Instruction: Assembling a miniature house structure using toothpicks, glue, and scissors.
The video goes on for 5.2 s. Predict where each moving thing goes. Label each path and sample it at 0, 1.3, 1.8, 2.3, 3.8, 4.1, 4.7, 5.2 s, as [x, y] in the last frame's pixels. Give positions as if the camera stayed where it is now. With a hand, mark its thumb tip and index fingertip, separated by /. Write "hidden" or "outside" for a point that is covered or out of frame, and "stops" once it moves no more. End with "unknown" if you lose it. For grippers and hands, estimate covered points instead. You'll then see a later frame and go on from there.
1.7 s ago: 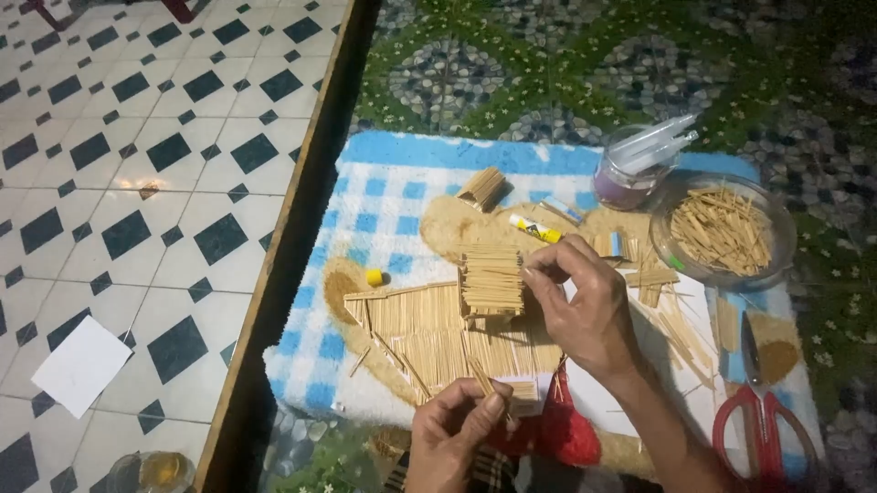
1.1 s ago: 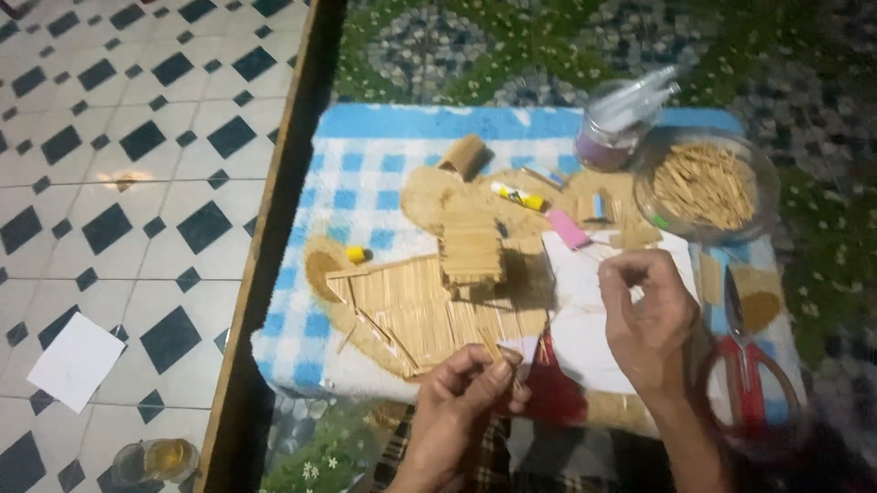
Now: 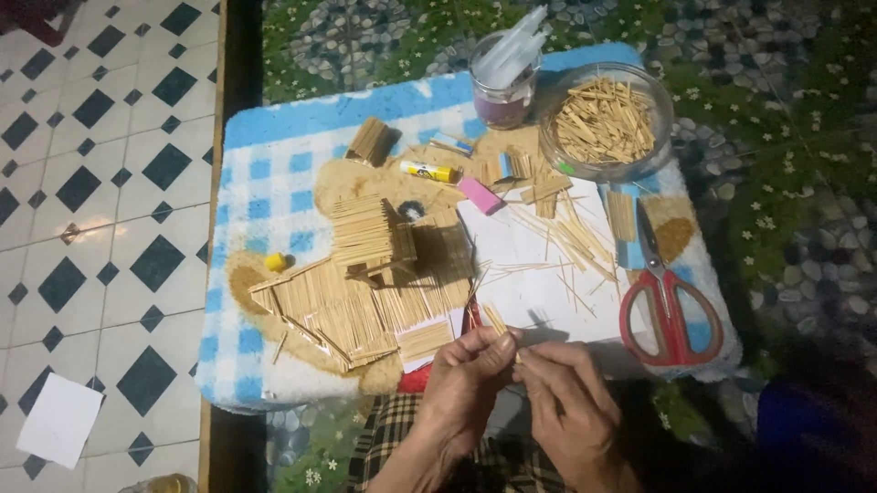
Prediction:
small bundle of toothpicks: [499, 329] [469, 330] [482, 326] [510, 297] [517, 306] [520, 306] [525, 310] [526, 313]
left hand: [511, 341]/[518, 344] [478, 338]/[487, 337] [490, 332]/[497, 338] [519, 314]/[518, 320] [519, 314]/[521, 320] [521, 313]/[523, 321] [526, 317]/[528, 328] [527, 319]/[526, 330]
right hand: [528, 373]/[524, 355] [589, 261]/[584, 264] [579, 290]/[581, 294] [539, 331]/[530, 331] [553, 346]/[550, 334] [547, 353]/[545, 338] [546, 355]/[548, 337] [540, 363]/[545, 335]

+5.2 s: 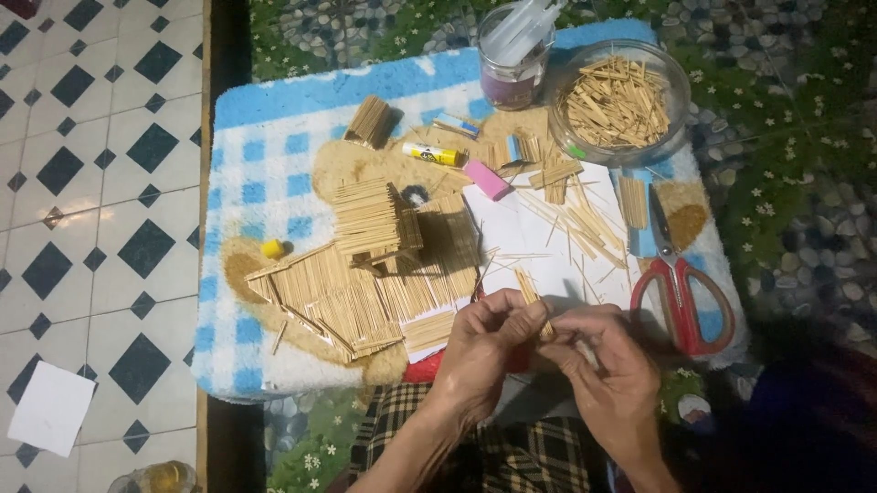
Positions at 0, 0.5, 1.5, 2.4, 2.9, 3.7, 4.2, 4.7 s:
small bundle of toothpicks: [534, 303] [545, 310] [571, 346] [583, 329] [559, 313] [557, 294] [569, 314] [578, 327]
red-handled scissors: [670, 267] [670, 267] [670, 267] [670, 267] [675, 261] [781, 312] [625, 366] [610, 366]
left hand: [536, 310]/[536, 321] [551, 328]/[553, 331] [562, 353]/[582, 355] [567, 352]/[580, 348] [549, 328]/[561, 315] [550, 307]/[563, 291] [558, 326]/[571, 312] [563, 336]/[577, 328]
right hand: [548, 354]/[554, 326] [567, 348]/[571, 320] [576, 342]/[572, 344] [576, 342]/[576, 336] [669, 307]/[702, 273] [836, 413]/[737, 330] [597, 440]/[622, 378] [584, 443]/[612, 370]

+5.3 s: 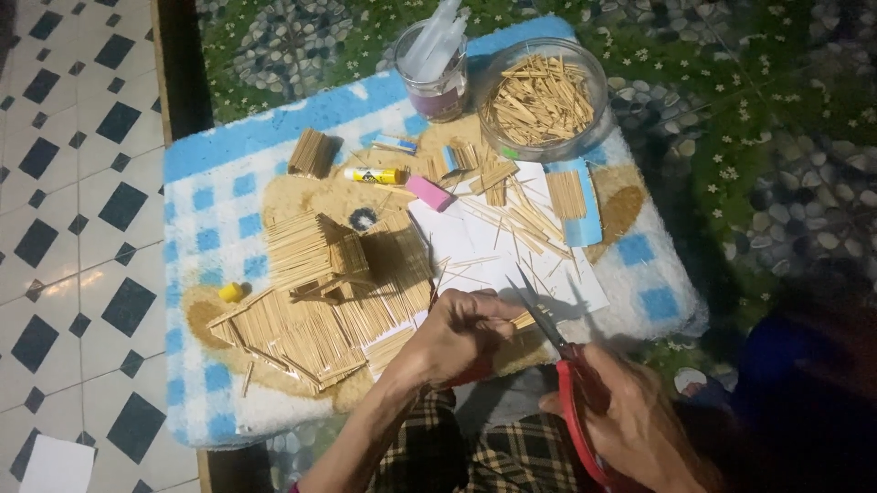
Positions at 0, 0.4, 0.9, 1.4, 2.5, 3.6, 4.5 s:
small bundle of toothpicks: [523, 319] [531, 318] [527, 320] [528, 321] [533, 325] [546, 333] [500, 311]
red-handled scissors: [566, 356] [570, 349] [571, 348] [581, 352] [574, 353] [586, 363] [687, 282]
left hand: [509, 330]/[522, 319] [515, 334]/[533, 321] [520, 332]/[530, 318] [516, 337]/[533, 320] [521, 338]/[533, 328] [527, 344]/[550, 333] [498, 323]/[509, 325]
right hand: [542, 405]/[570, 377] [543, 400]/[572, 371] [540, 424]/[576, 350] [554, 434]/[583, 364] [548, 402]/[573, 376] [560, 388]/[585, 383] [652, 298]/[685, 297]

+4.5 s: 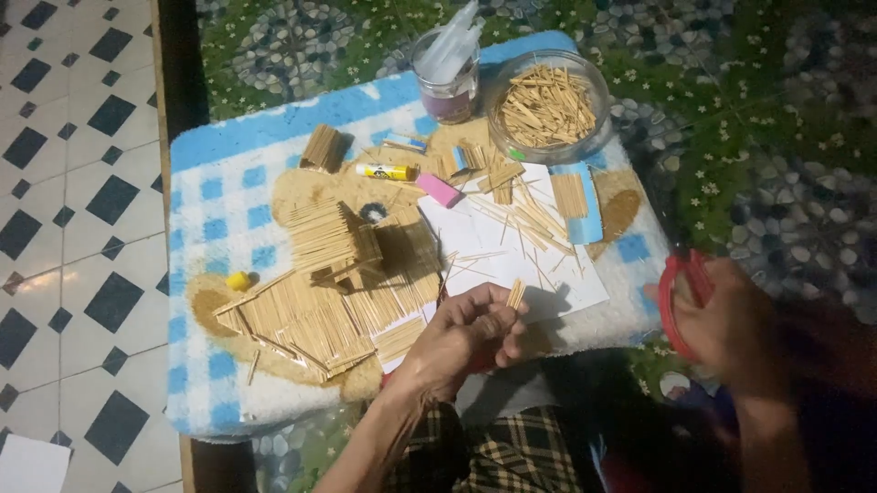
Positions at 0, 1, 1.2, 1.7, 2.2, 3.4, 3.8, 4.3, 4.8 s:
small bundle of toothpicks: [514, 297] [426, 355] [403, 371] [405, 383] hidden hidden hidden outside outside
red-handled scissors: [681, 278] [624, 257] stops
pink sanding block: [437, 189] [437, 189] [436, 188] [465, 219] [441, 411] [507, 468] [506, 490] outside [554, 434]
left hand: [512, 308]/[522, 311] [430, 378]/[438, 375] [407, 390]/[414, 384] [408, 403]/[420, 399] outside outside outside outside outside
right hand: [649, 293]/[679, 292] [447, 225]/[462, 200] [428, 206]/[446, 187] [457, 256]/[472, 247] outside/[432, 469] outside outside outside outside

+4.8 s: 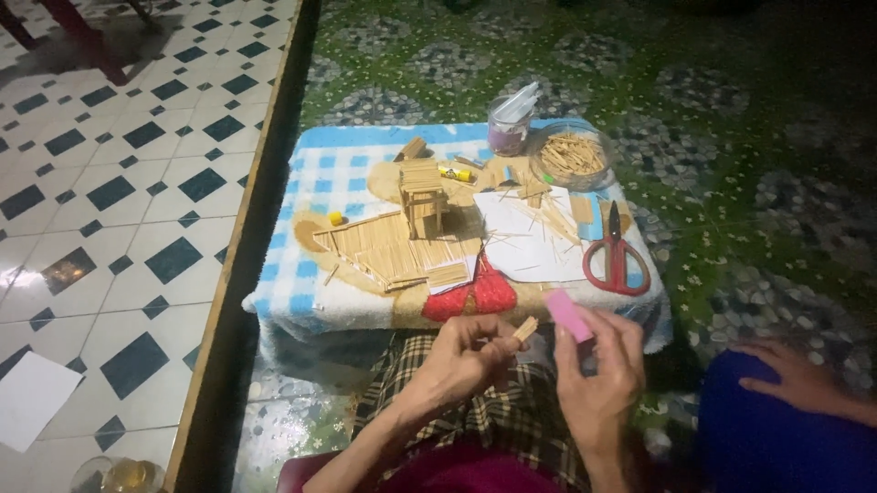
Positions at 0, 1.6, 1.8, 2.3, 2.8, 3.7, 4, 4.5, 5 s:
small bundle of toothpicks: [523, 331] hidden hidden [492, 335] [494, 343] [509, 350] [507, 352] hidden hidden
pink sanding block: [569, 315] [620, 286] [622, 280] [507, 318] [552, 309] [495, 337] [499, 333] [486, 337] [500, 347]
right hand: [565, 333]/[582, 311] [617, 312]/[624, 291] [615, 313]/[622, 286] [511, 336]/[518, 309] [549, 325]/[554, 299] [505, 362]/[503, 364] [508, 356]/[506, 353] [498, 361]/[503, 322] [505, 362]/[509, 344]

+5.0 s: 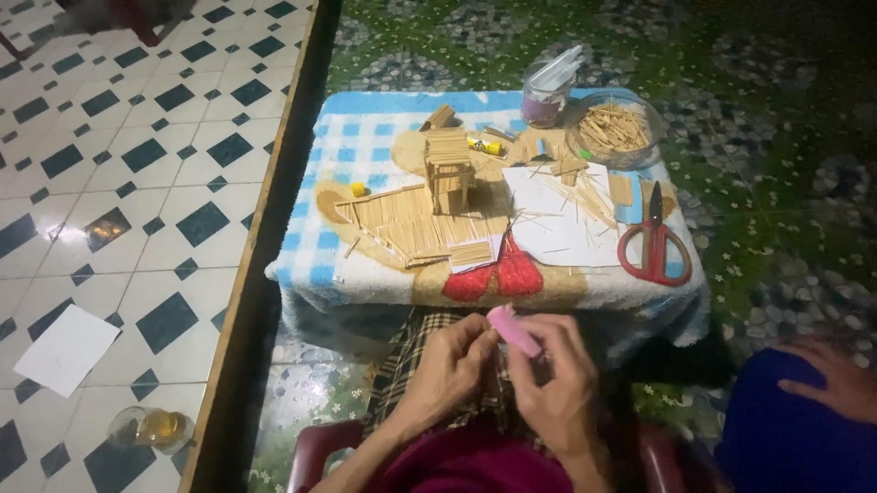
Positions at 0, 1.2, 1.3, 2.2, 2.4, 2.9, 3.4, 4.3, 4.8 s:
small bundle of toothpicks: hidden [505, 329] [502, 326] [498, 320] [504, 324] [502, 319] [508, 329] [520, 350] [507, 335]
pink sanding block: [514, 330] [541, 320] [552, 317] [522, 333] [555, 318] [539, 326] [511, 338] [527, 336] [543, 321]
left hand: [496, 334]/[505, 345] [493, 339]/[495, 359] [493, 336]/[500, 354] [490, 329]/[495, 348] [492, 334]/[498, 353] [489, 337]/[495, 352] [493, 340]/[495, 360] [506, 355]/[508, 376] [494, 344]/[495, 362]
right hand: [518, 346]/[523, 327] [535, 333]/[542, 331] [546, 330]/[556, 318] [525, 346]/[530, 329] [542, 328]/[551, 324] [537, 338]/[545, 330] [507, 340]/[519, 337] [536, 345]/[520, 323] [535, 334]/[544, 320]

